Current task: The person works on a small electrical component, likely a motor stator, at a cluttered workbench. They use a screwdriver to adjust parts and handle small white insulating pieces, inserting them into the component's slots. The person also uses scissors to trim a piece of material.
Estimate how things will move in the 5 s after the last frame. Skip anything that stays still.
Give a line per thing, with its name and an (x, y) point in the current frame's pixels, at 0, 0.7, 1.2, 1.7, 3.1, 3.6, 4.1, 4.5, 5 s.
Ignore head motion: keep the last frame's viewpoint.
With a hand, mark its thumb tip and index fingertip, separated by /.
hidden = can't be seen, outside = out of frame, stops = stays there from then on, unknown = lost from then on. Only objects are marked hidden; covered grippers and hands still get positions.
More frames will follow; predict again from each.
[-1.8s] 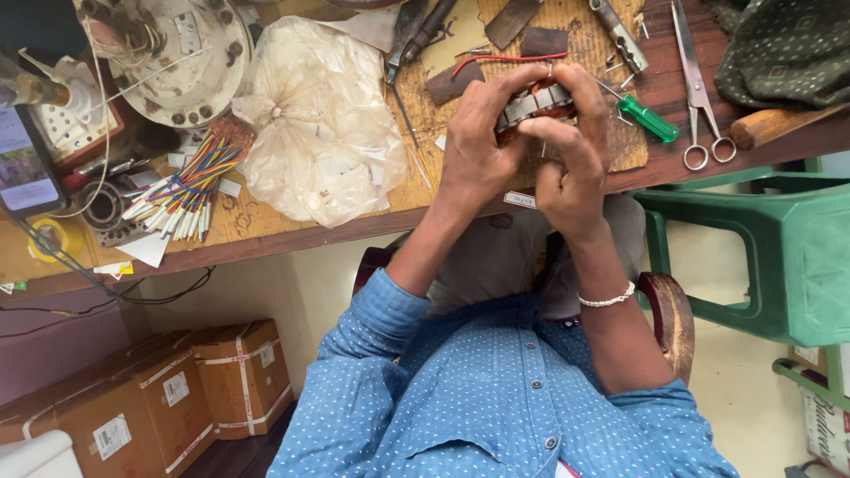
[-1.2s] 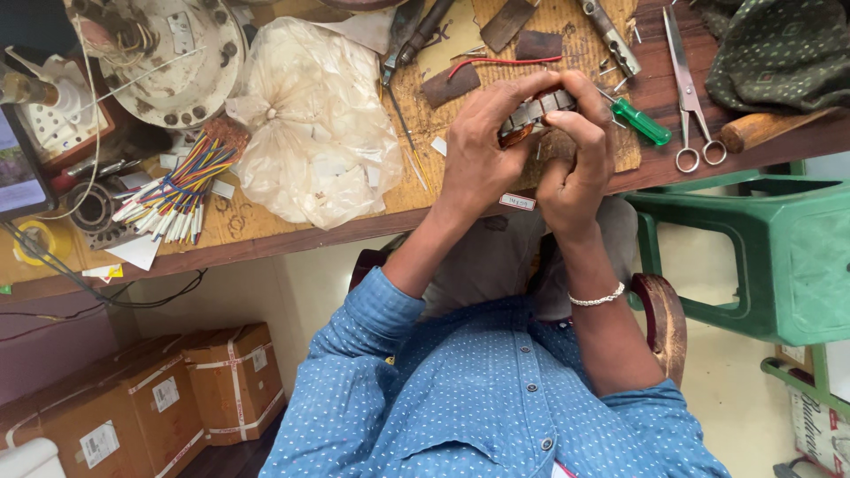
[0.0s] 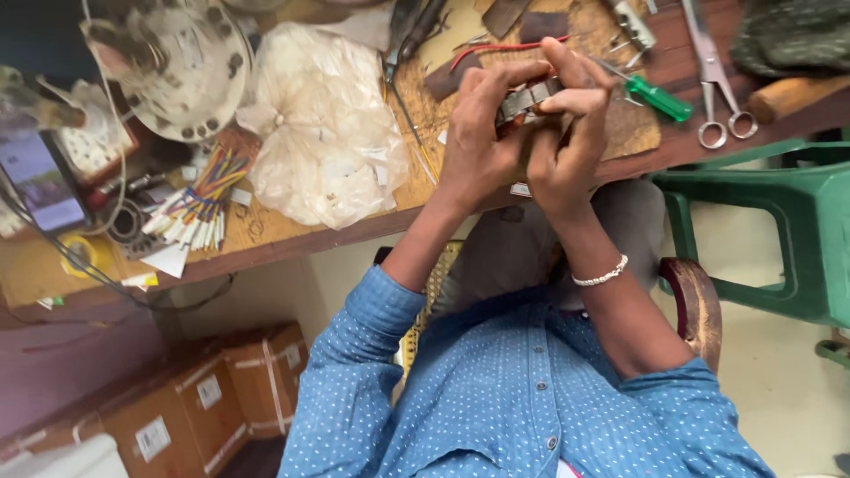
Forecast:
copper-wound motor stator: (529, 101) (525, 131) stops
steel scissors: (712, 72) (709, 99) (722, 119) (709, 125) (661, 281) (649, 283) (664, 298) (654, 279) (602, 294)
small white insulating piece: hidden hidden hidden hidden hidden hidden hidden (478, 297) (578, 263)
left hand: (537, 119)/(536, 63) (394, 178)/(379, 152) (364, 189)/(345, 175) (358, 183)/(347, 172) outside unknown
right hand: (556, 100)/(554, 97) (717, 164)/(730, 145) (717, 166)/(717, 173) (711, 179)/(710, 166) (615, 295)/(623, 275) (616, 286)/(625, 269) (627, 300)/(639, 287) (590, 299)/(605, 282) (563, 358)/(552, 297)

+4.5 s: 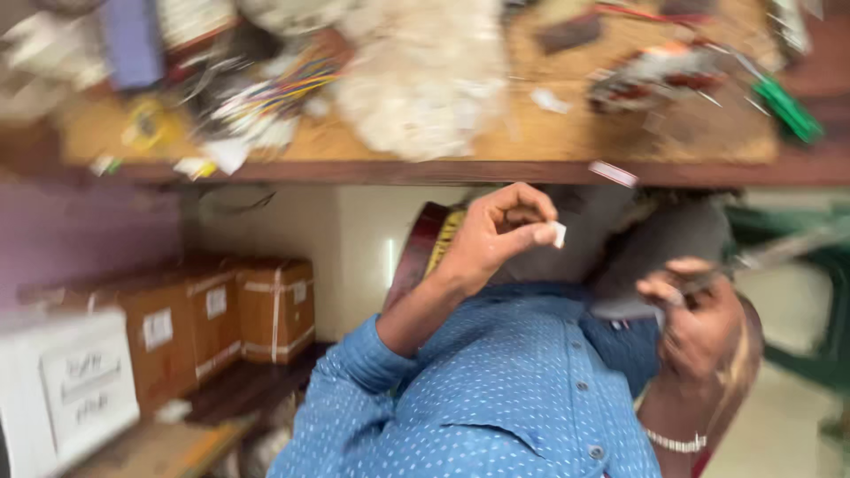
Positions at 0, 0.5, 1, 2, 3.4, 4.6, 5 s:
steel scissors: (750, 260) (689, 255) (666, 248) (659, 252) outside stops
small white insulating piece: (558, 235) (682, 215) (688, 207) (678, 209) (642, 198) (647, 217) (665, 224)
left hand: (549, 230)/(549, 218) (662, 214)/(674, 199) (678, 201)/(683, 197) (674, 200)/(675, 197) (621, 205)/(623, 197) (636, 218)/(643, 208) (652, 230)/(658, 209)
right hand: (658, 280)/(679, 265) (626, 323)/(623, 264) (618, 333)/(610, 271) (610, 333)/(598, 273) (648, 205)/(661, 182) (644, 217)/(657, 206) (676, 224)/(675, 210)

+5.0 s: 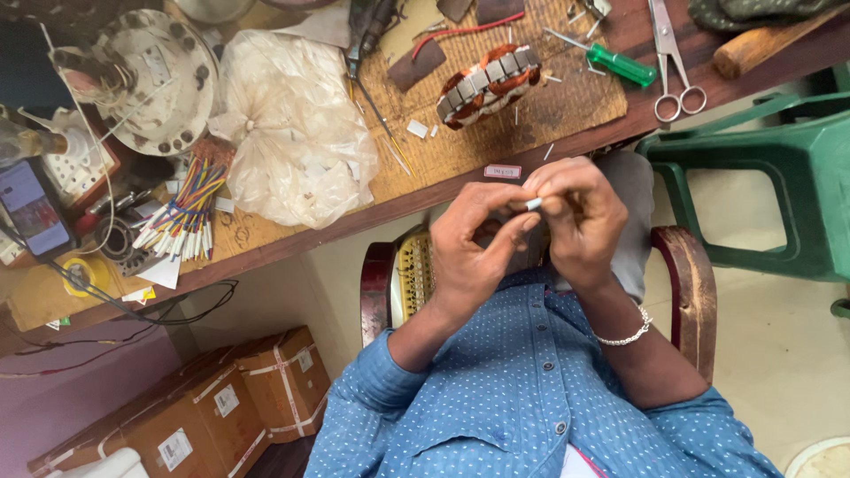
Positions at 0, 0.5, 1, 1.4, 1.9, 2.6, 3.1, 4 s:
small white insulating piece: (534, 204) hidden hidden hidden hidden hidden hidden (516, 99)
left hand: (527, 212)/(522, 194) (535, 214)/(532, 198) (538, 238)/(542, 227) (541, 246)/(542, 235) (547, 252)/(532, 243) (533, 243)/(524, 226) (525, 242)/(520, 229) (490, 94)/(477, 30)
right hand: (539, 203)/(541, 188) (557, 197)/(567, 191) (555, 225)/(568, 223) (554, 233)/(569, 222) (556, 223)/(572, 224) (534, 234)/(536, 224) (540, 235)/(538, 235) (513, 91)/(532, 82)

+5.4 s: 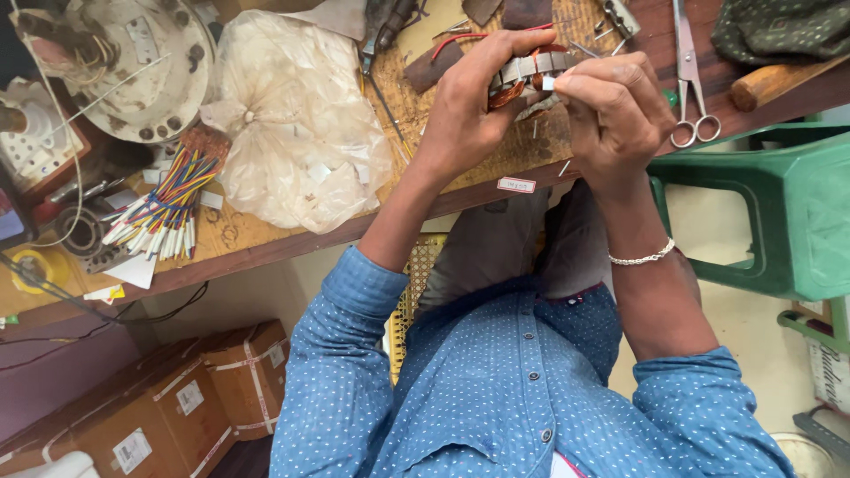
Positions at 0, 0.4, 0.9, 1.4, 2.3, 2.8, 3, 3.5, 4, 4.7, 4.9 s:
copper-wound motor stator: (529, 74) (529, 83) (533, 86) (538, 85) (541, 84) (536, 78) (536, 75) (534, 89) (533, 115) stops
small white insulating piece: (549, 84) (550, 82) (541, 95) (548, 92) (546, 90) (545, 88) (541, 82) (542, 97) (535, 131) (537, 143) (538, 144)
left hand: (532, 96)/(546, 32) (522, 101)/(543, 38) (528, 104)/(549, 43) (523, 104)/(552, 44) (523, 103)/(549, 44) (518, 98)/(547, 42) (521, 99)/(544, 36) (528, 108)/(552, 46) (532, 143)/(562, 83) (536, 162)/(534, 102) (536, 158)/(538, 102)
right hand: (552, 75)/(562, 76) (557, 78)/(569, 72) (566, 102)/(553, 96) (583, 106)/(553, 95) (576, 107)/(549, 90) (574, 111)/(547, 89) (566, 112)/(543, 82) (566, 123)/(541, 95) (551, 143)/(554, 109) (537, 150)/(558, 76) (534, 153)/(557, 78)

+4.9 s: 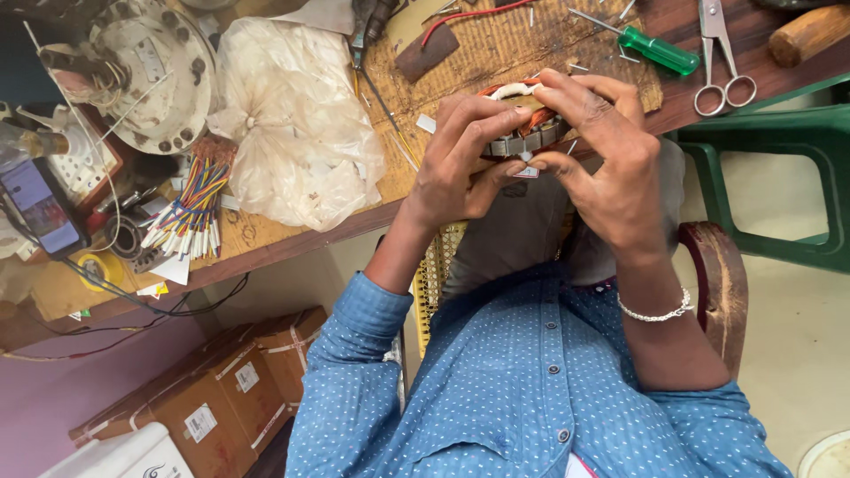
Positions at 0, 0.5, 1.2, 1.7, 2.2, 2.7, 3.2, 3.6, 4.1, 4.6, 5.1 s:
copper-wound motor stator: (521, 126) (527, 125) (526, 116) (531, 109) (506, 97) (521, 116) (505, 124) (501, 122) (499, 124) (493, 122) (496, 130)
green-handled screwdriver: (649, 46) (649, 46) (649, 46) (649, 46) (649, 46) (630, 33) (592, 199) (581, 173) (557, 186) (539, 188) (570, 170)
left hand: (528, 168)/(522, 112) (531, 160)/(523, 107) (533, 151)/(529, 100) (536, 147)/(540, 97) (505, 127)/(456, 68) (519, 136)/(456, 53) (511, 136)/(501, 92) (504, 136)/(484, 100) (495, 144)/(493, 101) (488, 142)/(486, 103) (500, 146)/(498, 112)
right hand: (522, 165)/(541, 85) (526, 162)/(543, 86) (522, 158)/(543, 78) (524, 152)/(548, 81) (498, 180)/(493, 152) (649, 54)/(647, 12) (609, 190)/(566, 179) (554, 185)/(569, 149) (524, 183)/(539, 151) (512, 182)/(524, 155) (540, 173)/(545, 143)

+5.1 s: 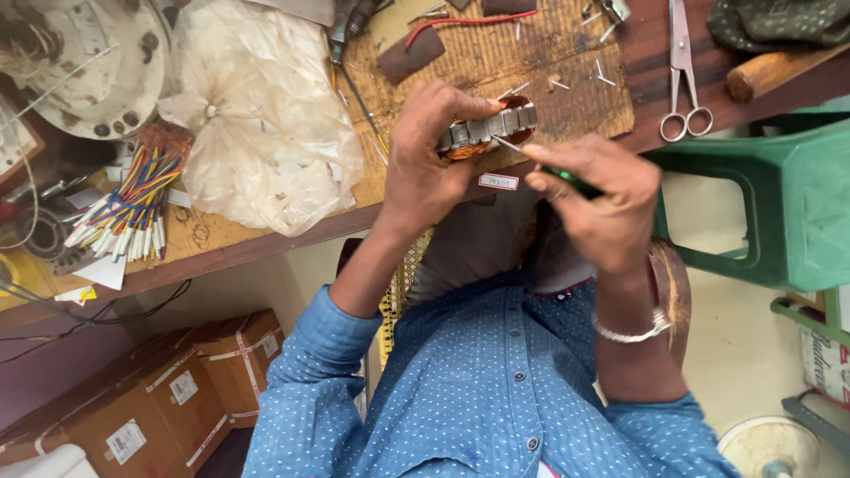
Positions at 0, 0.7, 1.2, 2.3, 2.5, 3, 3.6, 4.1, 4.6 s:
copper-wound motor stator: (487, 129) (497, 116) (502, 136) (503, 118) (505, 118) (485, 105) (479, 119) (486, 126) (482, 131)
green-handled screwdriver: (554, 173) (533, 156) (543, 159) (566, 176) (556, 178) (594, 156) (540, 144) (540, 191) (533, 198)
left hand: (490, 145)/(491, 110) (489, 140)/(489, 100) (506, 158)/(501, 120) (500, 137)/(496, 97) (499, 140)/(500, 97) (524, 124)/(475, 40) (533, 186)/(477, 57) (528, 176)/(479, 75) (527, 177)/(474, 77)
right hand: (529, 174)/(536, 144) (530, 174)/(539, 147) (551, 174)/(551, 144) (546, 174)/(553, 147) (541, 175)/(549, 149) (614, 149)/(599, 132) (546, 146)/(546, 112) (521, 188)/(530, 151) (513, 193)/(520, 158)

